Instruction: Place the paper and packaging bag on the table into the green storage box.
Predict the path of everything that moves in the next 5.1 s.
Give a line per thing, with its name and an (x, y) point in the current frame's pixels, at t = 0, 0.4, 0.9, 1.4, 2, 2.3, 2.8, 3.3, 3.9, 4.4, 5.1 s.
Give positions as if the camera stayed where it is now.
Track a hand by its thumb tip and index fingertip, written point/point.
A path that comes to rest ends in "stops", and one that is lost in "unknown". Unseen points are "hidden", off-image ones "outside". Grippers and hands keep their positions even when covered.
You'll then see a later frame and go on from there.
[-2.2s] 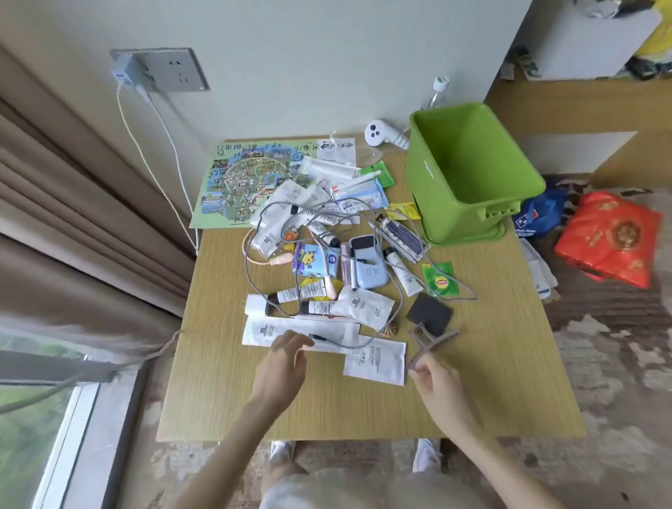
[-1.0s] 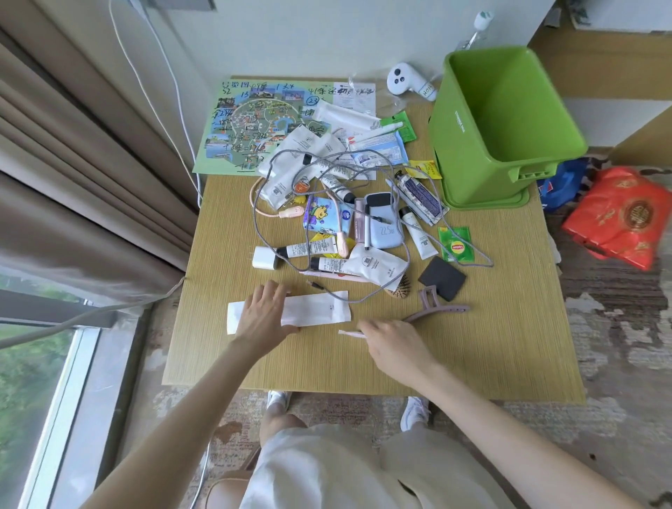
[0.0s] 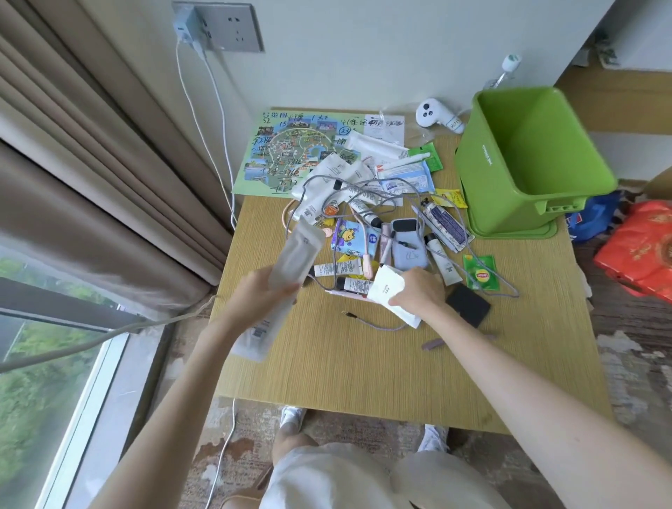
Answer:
long white toiletry packet: (279, 290) (301, 245) (309, 154) (323, 165) (308, 144) (312, 77) (434, 92) (458, 130) (504, 144) (522, 182) (522, 182)
square white sachet: (391, 289) (393, 258) (404, 141) (375, 145) (367, 122) (399, 59) (600, 32) (540, 139) hidden hidden hidden
small white sachet: (405, 313) (402, 286) (406, 167) (384, 164) (383, 89) (381, 34) (564, 22) (516, 137) hidden hidden hidden
wide white printed packet: (354, 177) (354, 177) (354, 177) (354, 177) (326, 149) (337, 86) (486, 91) (510, 112) (549, 152) hidden hidden
narrow white packet: (376, 148) (376, 148) (376, 148) (354, 138) (353, 117) (396, 100) (552, 88) (520, 173) hidden hidden hidden
left hand: (297, 284)/(291, 289) (314, 232)/(308, 237) (316, 140)/(306, 151) (324, 172)/(314, 167) (311, 148)/(309, 150) (328, 80)/(320, 87) (470, 79)/(467, 87) (487, 104)/(475, 109) (518, 120)/(516, 110) (529, 129)/(534, 116) (416, 143)/(415, 142)
right hand: (390, 300)/(405, 288) (392, 270)/(408, 245) (398, 151)/(412, 150) (370, 150)/(381, 140) (365, 132)/(384, 124) (389, 64)/(405, 79) (579, 30)/(595, 18) (529, 137)/(540, 138) (583, 158)/(593, 123) (584, 168)/(603, 130) (483, 152)/(482, 126)

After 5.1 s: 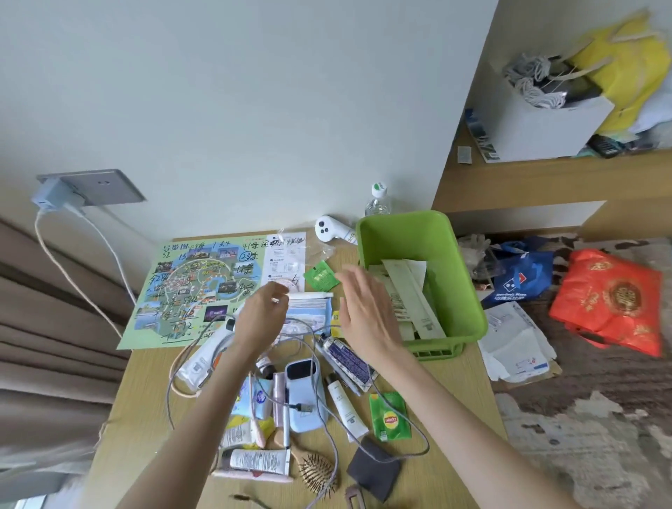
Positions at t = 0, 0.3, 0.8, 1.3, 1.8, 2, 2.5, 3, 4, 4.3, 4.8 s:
long white toiletry packet: (210, 354) (210, 354) (249, 319) (226, 298) (167, 297) (148, 317) (133, 287) (168, 376) (172, 406) (193, 383) (284, 322)
mini white toothpaste tube: (310, 296) (310, 296) (294, 292) (295, 281) (260, 313) (251, 322) (269, 265) (268, 318) (265, 320) (317, 315) (426, 311)
white tube with black cap: (257, 334) (257, 334) (257, 334) (257, 334) (257, 334) (248, 329) (256, 270) (260, 327) (253, 328) (272, 276) (404, 258)
white tube with black cap: (264, 364) (264, 364) (264, 364) (264, 364) (264, 364) (264, 364) (264, 364) (264, 364) (244, 337) (274, 304) (397, 284)
left hand: (284, 295)/(286, 290) (225, 307)/(226, 299) (251, 319)/(242, 306) (229, 280)/(217, 287) (154, 246)/(160, 273) (129, 257)/(151, 287) (66, 260)/(94, 255) (208, 321)/(211, 330) (223, 364)/(221, 368) (219, 331)/(228, 333) (293, 257)/(297, 279)
right hand: (347, 303)/(341, 277) (309, 308)/(302, 298) (301, 293)/(296, 285) (296, 287)/(294, 279) (252, 317)/(258, 318) (243, 334)/(250, 313) (247, 279)/(259, 273) (253, 339)/(266, 326) (247, 343)/(263, 331) (260, 293)/(270, 291) (391, 270)/(394, 276)

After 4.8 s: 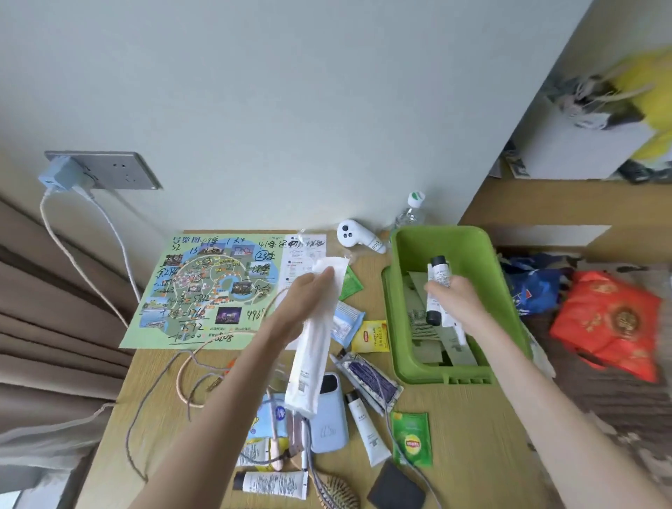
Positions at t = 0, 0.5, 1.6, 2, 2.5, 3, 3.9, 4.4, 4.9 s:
long white toiletry packet: (315, 336) (363, 310) (423, 304) stops
white tube with black cap: (435, 302) (417, 328) hidden hidden hidden hidden hidden hidden hidden
blue wet wipe packet: (345, 323) hidden hidden (340, 319) (335, 324) (335, 308) (282, 387) (303, 376) (319, 366)
green Lipton tea bag: (412, 439) (412, 439) (412, 439) (412, 439) (408, 439) (411, 417) (358, 419) (357, 416) (381, 375)
white tube with black cap: (366, 428) (366, 428) (366, 428) (366, 428) (366, 428) (366, 428) (354, 404) (354, 400) (374, 351)
left hand: (330, 267)/(333, 291) (364, 262)/(365, 269) (382, 272)/(388, 266) (335, 338)/(354, 304) (324, 333)/(347, 312) (323, 310)/(326, 300) (285, 363)/(282, 378) (304, 352)/(301, 368) (315, 344)/(314, 360)
right hand: (428, 287)/(433, 294) (432, 301)/(435, 302) (499, 299)/(506, 274) (428, 384)/(424, 378) (416, 444)/(412, 415) (416, 417)/(419, 402) (363, 429)/(369, 400) (362, 432)/(369, 397) (377, 387)/(389, 372)

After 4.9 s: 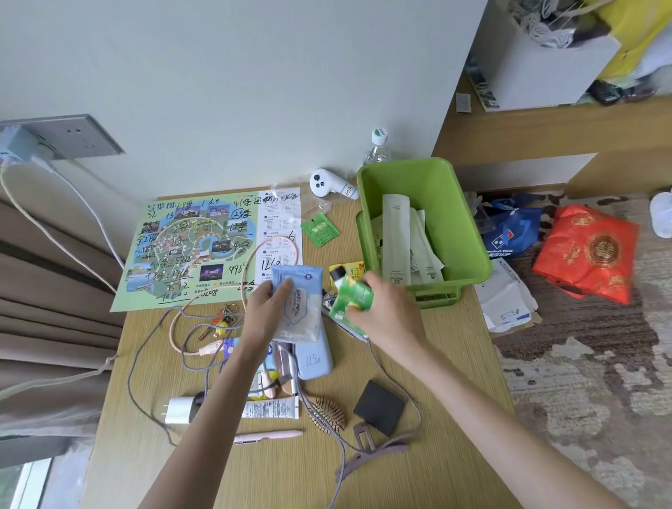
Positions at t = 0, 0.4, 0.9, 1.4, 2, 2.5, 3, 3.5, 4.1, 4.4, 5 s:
blue wet wipe packet: (297, 303) (312, 274) (332, 245) (422, 200) (425, 255) stops
green Lipton tea bag: (352, 300) (412, 236) (422, 238) (421, 263) hidden hidden hidden hidden hidden hidden hidden
white tube with black cap: (342, 279) (391, 228) hidden hidden hidden hidden hidden hidden hidden hidden hidden
yellow Lipton tea bag: (352, 271) (352, 271) (352, 271) (352, 271) (352, 271) (354, 274) (320, 250) (246, 265) (263, 268) (291, 316) (260, 345)
plain green tea sachet: (320, 230) (320, 230) (320, 230) (320, 230) (320, 230) (320, 230) (320, 230) (312, 224) (319, 238) (330, 269) (336, 288)
left hand: (289, 280)/(291, 296) (305, 247)/(307, 263) (324, 216)/(324, 231) (407, 186)/(406, 180) (333, 218)/(341, 214) (355, 287)/(352, 256) (327, 262)/(311, 245) (254, 263)/(237, 263) (270, 266)/(255, 268) (296, 287)/(289, 307) (287, 324)/(285, 324)
right hand: (347, 309)/(357, 295) (410, 245)/(409, 225) (420, 235)/(433, 219) (470, 237)/(471, 207) (442, 228)/(443, 206) (365, 267)/(365, 239) (357, 256)/(357, 232) (313, 228)/(324, 214) (322, 238)/(321, 237) (337, 274)/(335, 268) (329, 298)/(343, 290)

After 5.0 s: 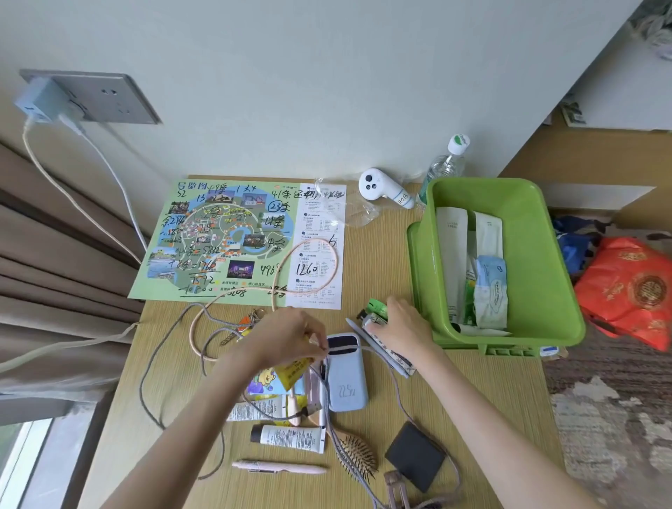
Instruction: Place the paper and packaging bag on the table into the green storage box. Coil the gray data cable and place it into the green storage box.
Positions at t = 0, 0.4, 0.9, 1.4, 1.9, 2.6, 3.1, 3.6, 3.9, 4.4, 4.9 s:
yellow Lipton tea bag: (293, 370) (281, 376) (340, 359) (353, 366) (354, 346) (459, 250) (498, 266) stops
plain green tea sachet: (377, 309) (373, 310) (408, 271) (525, 232) hidden hidden hidden hidden hidden hidden hidden
purple and silver cream tube: (382, 336) (379, 324) (411, 289) (500, 275) hidden hidden hidden hidden hidden hidden hidden
light gray pen: (377, 347) (377, 347) (377, 347) (394, 362) (389, 306) (468, 194) hidden hidden hidden hidden hidden
light gray data cable: (410, 418) (410, 418) (410, 418) (410, 418) (410, 418) (410, 418) (410, 418) (410, 418) (410, 418) (466, 436) (397, 418)
left hand: (327, 351)/(324, 351) (316, 352)/(300, 364) (368, 328)/(367, 323) (385, 347)/(381, 338) (382, 309)/(379, 292) (479, 210)/(468, 218) (483, 229)/(469, 235) (382, 319)/(390, 319) (354, 428)/(363, 405) (348, 468)/(365, 455) (389, 423)/(388, 404)
right hand: (371, 321)/(386, 314) (375, 336)/(385, 322) (395, 297)/(419, 295) (492, 244)/(520, 256) (465, 245)/(474, 228) (552, 276)/(562, 235) (552, 277)/(564, 236) (516, 344)/(515, 316) (454, 445)/(446, 427) (476, 436)/(470, 440) (418, 473)/(429, 446)

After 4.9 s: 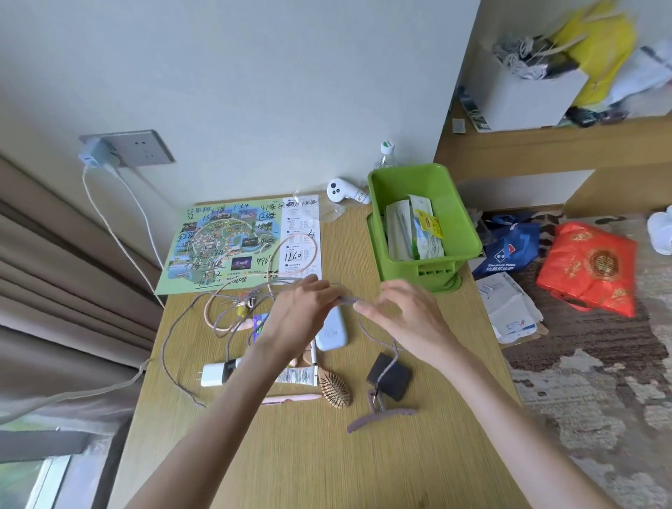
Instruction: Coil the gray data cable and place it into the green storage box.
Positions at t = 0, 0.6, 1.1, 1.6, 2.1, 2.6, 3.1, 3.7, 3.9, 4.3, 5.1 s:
light gray data cable: (352, 301) (329, 183) (302, 128) (316, 167) (299, 261) (310, 287) (285, 221) (331, 290) stops
dark gray braided USB cable: (168, 341) (168, 341) (168, 341) (168, 341) (168, 341) (238, 306) (219, 228) (242, 152) (219, 85) (187, 7) (195, 25)
left hand: (342, 294)/(344, 291) (264, 233)/(268, 241) (267, 197)/(281, 203) (261, 228)/(277, 243) (235, 324)/(237, 324) (245, 320)/(243, 319) (160, 209)/(185, 213) (107, 48)/(145, 59) outside outside outside
right hand: (358, 307)/(375, 316) (343, 181)/(339, 210) (326, 129)/(314, 146) (336, 137)/(323, 151) (312, 265)/(320, 278) (316, 293)/(324, 301) (306, 210)/(309, 219) (215, 129)/(204, 148) (192, 99)/(185, 124) (145, 5)/(130, 33) (189, 16)/(182, 43)

